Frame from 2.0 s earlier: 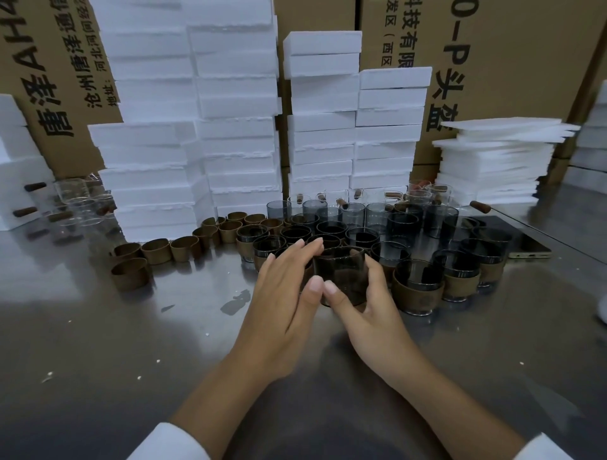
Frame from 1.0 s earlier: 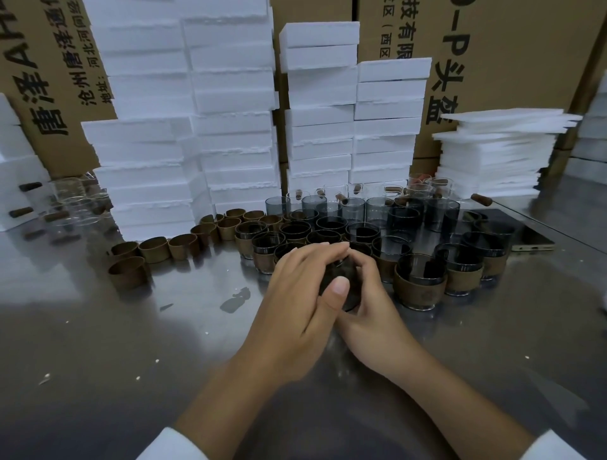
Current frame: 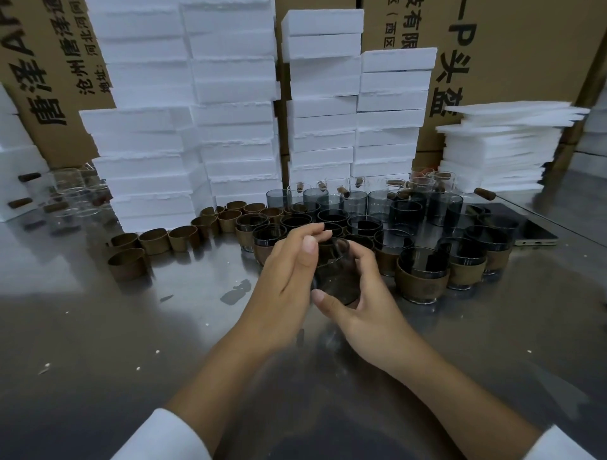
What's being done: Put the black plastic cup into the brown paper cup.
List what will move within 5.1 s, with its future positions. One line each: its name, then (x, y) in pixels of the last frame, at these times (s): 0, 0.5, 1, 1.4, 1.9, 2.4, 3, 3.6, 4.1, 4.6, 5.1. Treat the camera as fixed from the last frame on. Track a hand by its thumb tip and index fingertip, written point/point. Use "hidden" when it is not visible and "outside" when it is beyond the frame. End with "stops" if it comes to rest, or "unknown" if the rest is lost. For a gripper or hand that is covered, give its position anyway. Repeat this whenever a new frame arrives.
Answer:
smoky black cup: (336, 271) (349, 266) (336, 263) (325, 259) (330, 262) (334, 260) (332, 265) (341, 261) (335, 260) stops
left hand: (310, 235)/(335, 224) (329, 249)/(351, 234) (353, 267)/(312, 225) (343, 272)/(326, 242) (353, 281)/(335, 238) (354, 280)/(340, 241) (352, 283)/(341, 242) (360, 280)/(351, 238) (349, 276)/(341, 239) stops
right hand: (311, 290)/(330, 241) (324, 273)/(349, 236) (317, 281)/(339, 234) (316, 300)/(334, 241) (352, 259)/(341, 260) (356, 247)/(314, 253) (355, 257)/(339, 266) (366, 249)/(342, 244) (358, 247)/(314, 252) (356, 255)/(338, 266) (357, 254)/(324, 258)

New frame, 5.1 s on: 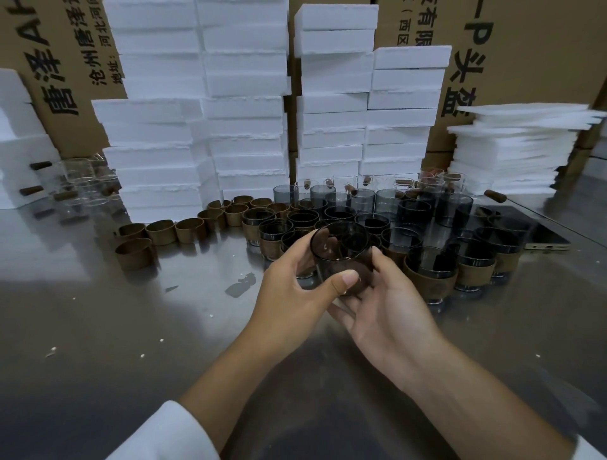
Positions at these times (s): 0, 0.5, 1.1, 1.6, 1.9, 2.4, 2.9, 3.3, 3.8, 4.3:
smoky black cup: (342, 257) (338, 263) (338, 259) (334, 247) (340, 255) (341, 247) (349, 245) (345, 254) (347, 242) (343, 255)
left hand: (357, 274)/(348, 237) (340, 253)/(351, 250) (328, 250)/(346, 254) (317, 230)/(350, 243) (342, 258)/(340, 249) (335, 244)/(343, 240) (329, 247)/(337, 241) (333, 256)/(338, 251) (332, 235)/(352, 243) (342, 257)/(338, 245)
right hand: (365, 250)/(331, 253) (355, 234)/(333, 234) (345, 251)/(331, 241) (353, 240)/(315, 245) (345, 252)/(333, 241) (364, 242)/(344, 233) (363, 239)/(341, 224) (353, 255)/(353, 226) (371, 230)/(331, 231) (351, 252)/(350, 212)

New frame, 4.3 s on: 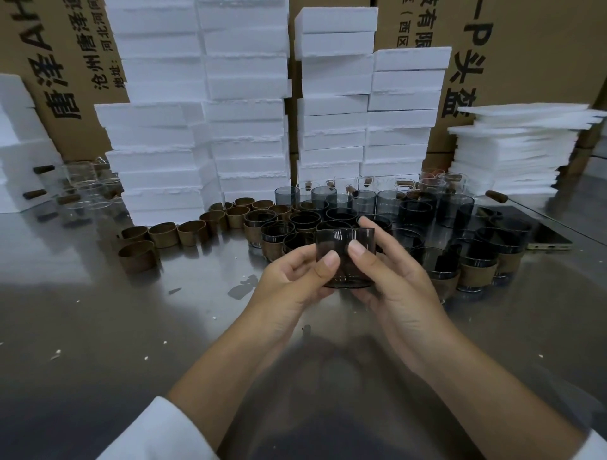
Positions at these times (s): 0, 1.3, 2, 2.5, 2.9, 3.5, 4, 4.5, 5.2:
smoky black cup: (345, 257) (340, 245) (345, 245) (337, 251) (338, 252) (344, 263) (350, 265) (349, 267) (354, 261)
brown paper cup sleeve: (138, 256) (138, 256) (132, 254) (147, 257) (243, 219) (339, 244) (344, 247) (341, 248) (350, 249)
left hand: (344, 259)/(340, 247) (335, 249)/(343, 250) (150, 263)/(133, 244) (162, 261)/(151, 268) (260, 233)/(247, 239) (350, 271)/(330, 223) (360, 279)/(336, 226) (346, 260)/(334, 225) (347, 259)/(336, 232)
right hand: (353, 254)/(351, 214) (342, 268)/(337, 241) (354, 258)/(331, 260) (344, 259)/(325, 264) (345, 256)/(325, 260) (354, 255)/(336, 239) (384, 227)/(334, 233) (358, 255)/(335, 230) (361, 254)/(336, 231)

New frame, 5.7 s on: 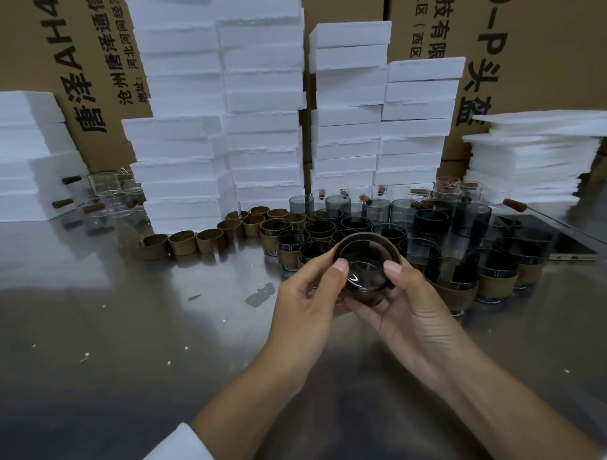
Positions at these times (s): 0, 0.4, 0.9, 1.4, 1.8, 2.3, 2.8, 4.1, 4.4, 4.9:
smoky black cup: (366, 271) (366, 270) (363, 267) (355, 269) (355, 269) (353, 273) (354, 264) (348, 286) (344, 281) (344, 290)
brown paper cup sleeve: (366, 265) (367, 265) (363, 264) (355, 269) (355, 270) (340, 271) (354, 263) (348, 295) (344, 290) (342, 287)
left hand: (342, 264)/(356, 254) (342, 264)/(354, 255) (348, 262)/(355, 262) (345, 274)/(355, 272) (336, 275)/(342, 262) (349, 288)/(337, 247) (336, 277)/(338, 254) (338, 297)/(348, 269) (342, 287)/(344, 268) (321, 269)/(326, 262)
right hand: (375, 268)/(356, 241) (380, 260)/(362, 242) (383, 255)/(352, 247) (386, 250)/(348, 255) (385, 254)/(350, 254) (386, 250)/(340, 262) (376, 266)/(374, 236) (353, 294)/(369, 260) (361, 294)/(364, 260) (417, 202)/(412, 191)

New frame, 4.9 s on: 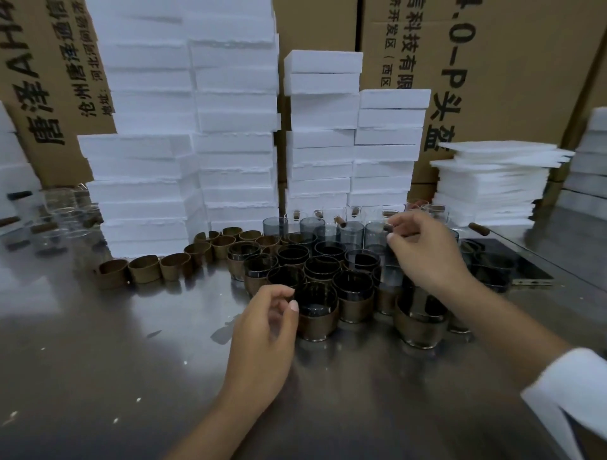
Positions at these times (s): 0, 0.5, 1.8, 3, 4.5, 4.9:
smoky black cup: (402, 253) (401, 249) (337, 319) (332, 323) (339, 318) (330, 330)
left hand: (293, 302)/(299, 296) (287, 298)/(292, 292) (313, 313)/(314, 280) (306, 300)/(320, 268) (303, 298)/(320, 274) (314, 293)/(337, 267)
right hand: (390, 231)/(384, 220) (396, 258)/(404, 255) (327, 323)/(326, 278) (316, 324)/(327, 276) (312, 308)/(334, 271) (295, 329)/(316, 274)

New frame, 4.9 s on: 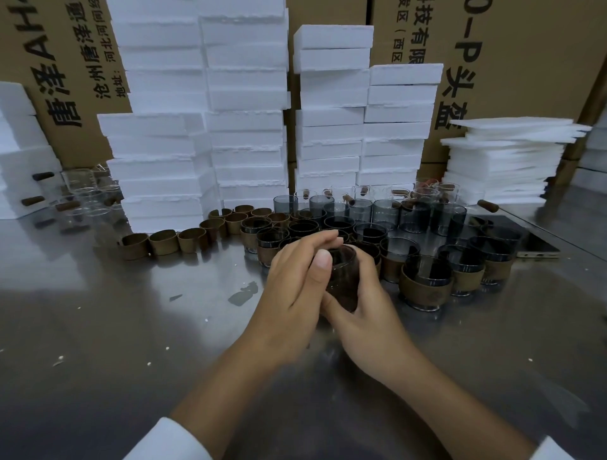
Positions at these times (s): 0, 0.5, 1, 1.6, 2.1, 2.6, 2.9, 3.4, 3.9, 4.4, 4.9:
smoky black cup: (339, 277) (351, 269) (331, 275) (331, 268) (337, 267) (332, 268) (336, 270) (339, 266) (334, 264) (328, 270) (330, 264)
left hand: (324, 248)/(345, 229) (324, 253)/(348, 246) (355, 282)/(336, 244) (351, 285)/(332, 241) (367, 281)/(341, 235) (363, 283)/(342, 237) (370, 286)/(349, 241) (366, 283)/(344, 237) (357, 286)/(334, 234) (336, 261)/(329, 246) (308, 245)/(343, 249)
right hand: (307, 284)/(326, 239) (326, 266)/(351, 236) (305, 289)/(329, 242) (355, 257)/(334, 259) (363, 248)/(317, 252) (358, 253)/(306, 275) (357, 258)/(335, 271) (360, 251)/(322, 252) (356, 250)/(323, 270) (343, 253)/(317, 250) (346, 254)/(313, 260)

